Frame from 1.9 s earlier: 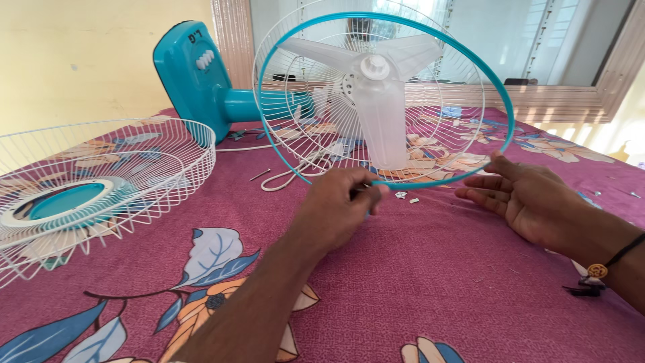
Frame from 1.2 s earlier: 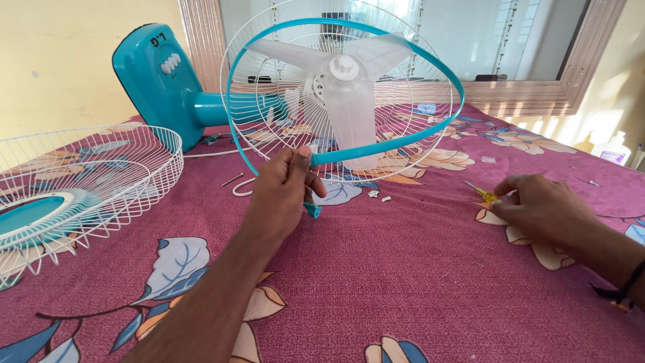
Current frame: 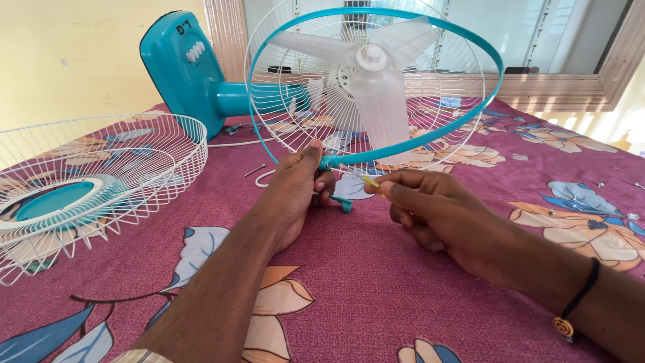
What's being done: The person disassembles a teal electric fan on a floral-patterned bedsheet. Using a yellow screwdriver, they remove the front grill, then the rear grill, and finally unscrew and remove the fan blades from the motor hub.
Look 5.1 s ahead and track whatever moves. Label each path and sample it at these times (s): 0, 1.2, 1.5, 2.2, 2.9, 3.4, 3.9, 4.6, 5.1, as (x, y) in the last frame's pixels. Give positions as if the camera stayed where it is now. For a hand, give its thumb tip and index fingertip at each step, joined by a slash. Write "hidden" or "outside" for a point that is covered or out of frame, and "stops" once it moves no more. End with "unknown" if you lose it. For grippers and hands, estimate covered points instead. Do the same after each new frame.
yellow screwdriver: (377, 186) (388, 201) (385, 197) (386, 198) (385, 196) (383, 190) (393, 183) (394, 184) (395, 179)
left hand: (315, 140)/(325, 173) (319, 143)/(328, 176) (319, 142)/(327, 177) (319, 143)/(327, 175) (318, 143)/(324, 176) (323, 144)/(331, 176) (329, 145)/(336, 178) stops
right hand: (387, 187)/(384, 201) (388, 184)/(362, 208) (386, 181)/(364, 200) (384, 181)/(363, 205) (386, 184)/(390, 199) (389, 183)/(389, 200) (388, 195)/(398, 182) (387, 195)/(391, 181) (395, 189)/(397, 173)

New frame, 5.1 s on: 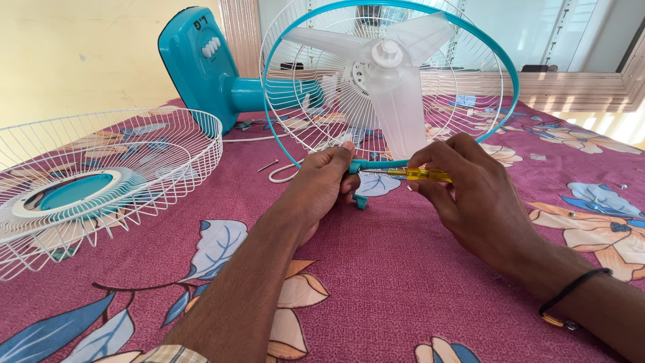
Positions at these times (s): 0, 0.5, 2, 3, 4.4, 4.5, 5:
yellow screwdriver: (415, 174) (410, 179) (419, 179) (415, 180) (436, 188) (437, 194) (448, 203)
left hand: (347, 143)/(356, 173) (347, 143)/(353, 172) (345, 136)/(374, 154) (339, 141)/(362, 159) (344, 141)/(360, 154) (342, 140)/(360, 152) (342, 141)/(364, 144)
right hand: (414, 185)/(416, 168) (414, 184)/(410, 174) (419, 187)/(414, 173) (418, 189)/(409, 175) (437, 198)/(431, 183) (439, 202)/(432, 187) (434, 184)/(425, 179)

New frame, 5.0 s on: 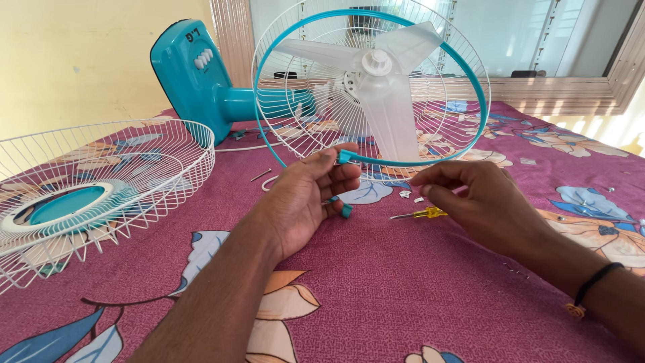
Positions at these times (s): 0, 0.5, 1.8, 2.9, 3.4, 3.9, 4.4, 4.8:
long metal screw: (353, 162) (379, 167) (409, 169) (458, 182) (525, 177) (541, 201) hidden hidden
left hand: (332, 148)/(354, 151) (359, 155)/(379, 157) (359, 153)/(381, 160) (374, 179)/(374, 174) (367, 176)/(366, 171) (358, 167)/(358, 168) (366, 162)/(364, 158) (389, 175)/(385, 177)
right hand: (424, 189)/(415, 184) (410, 178)/(390, 180) (431, 171)/(426, 176) (468, 184)/(468, 184) (533, 188)/(537, 185) (542, 210)/(556, 207) (471, 171)/(453, 181) (434, 159)/(413, 175)

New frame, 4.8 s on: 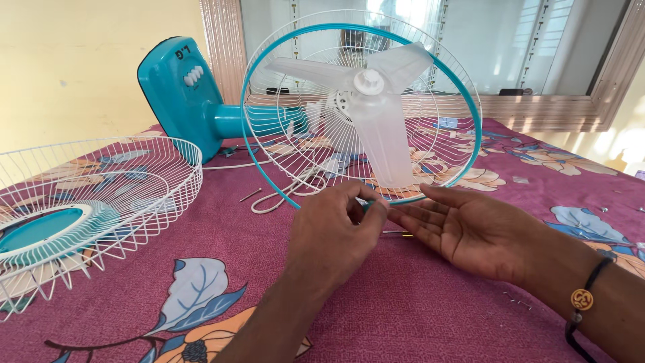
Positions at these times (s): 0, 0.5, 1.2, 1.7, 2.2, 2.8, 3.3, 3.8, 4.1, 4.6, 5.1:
teal plastic rim ring: (361, 116) (361, 122) (391, 121) (340, 108) (223, 74) (209, 117) (369, 114) (556, 144) (626, 176) (604, 200) (532, 185)
left hand: (382, 205)/(378, 206) (275, 183)/(232, 168) (287, 185)/(264, 171) (257, 171)/(228, 163) (210, 169)/(206, 178) (169, 191)/(166, 206) (270, 179)/(261, 177) (409, 168)/(361, 149) (483, 194)/(444, 177) (513, 198)/(489, 234) (523, 209)/(504, 212)
right hand: (428, 186)/(407, 201) (437, 186)/(425, 194) (452, 183)/(436, 191) (478, 165)/(467, 184) (435, 175)/(422, 189) (419, 177)/(414, 173) (533, 175)/(538, 159) outside/(638, 222) outside outside (603, 215)/(612, 241)

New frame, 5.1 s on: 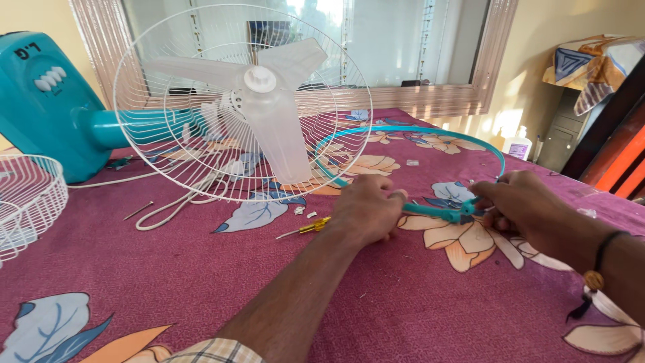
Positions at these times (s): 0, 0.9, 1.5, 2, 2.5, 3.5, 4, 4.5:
teal plastic rim ring: (411, 169) (394, 161) (397, 149) (383, 147) stops
yellow screwdriver: (315, 226) (315, 226) (315, 226) (315, 226) (315, 226) (446, 183) hidden hidden
left hand: (405, 193)/(395, 198) (404, 207)/(414, 187) (383, 174)/(393, 159) (293, 156)/(291, 145) (214, 152)/(181, 133) (170, 188)/(137, 181) (176, 197)/(143, 185) (178, 197)/(150, 185)
right hand: (473, 189)/(482, 211) (434, 208)/(441, 196) (448, 167)/(447, 161) (430, 178)/(423, 167) (409, 173)/(407, 165) (445, 180)/(449, 175) (452, 195)/(457, 185) (462, 191)/(456, 187)

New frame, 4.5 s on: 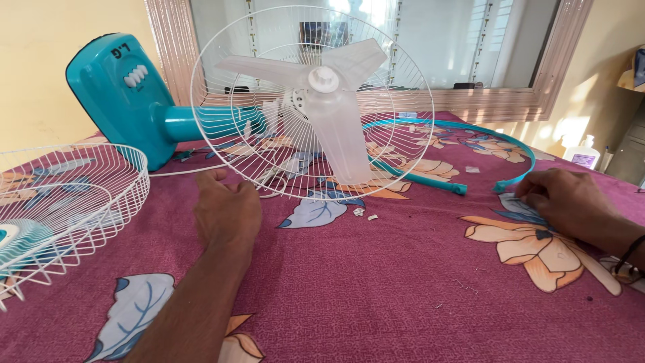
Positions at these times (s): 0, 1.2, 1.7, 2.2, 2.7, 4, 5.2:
teal table fan with blades and rear grill: (277, 117) (277, 117) (277, 117) (273, 116) (301, 117) (345, 122) (337, 130)
left hand: (246, 187)/(220, 175) (243, 185)/(215, 174) (240, 180)/(215, 170) (236, 178)/(230, 177) (253, 165)/(258, 181) (256, 147)/(255, 185) (402, 116)/(362, 66)
right hand: (529, 198)/(522, 194) (467, 176)/(468, 161) (406, 154)/(405, 167) (406, 162)/(400, 174) (457, 168)/(445, 185) (535, 184)/(557, 189) (457, 245)/(446, 216)

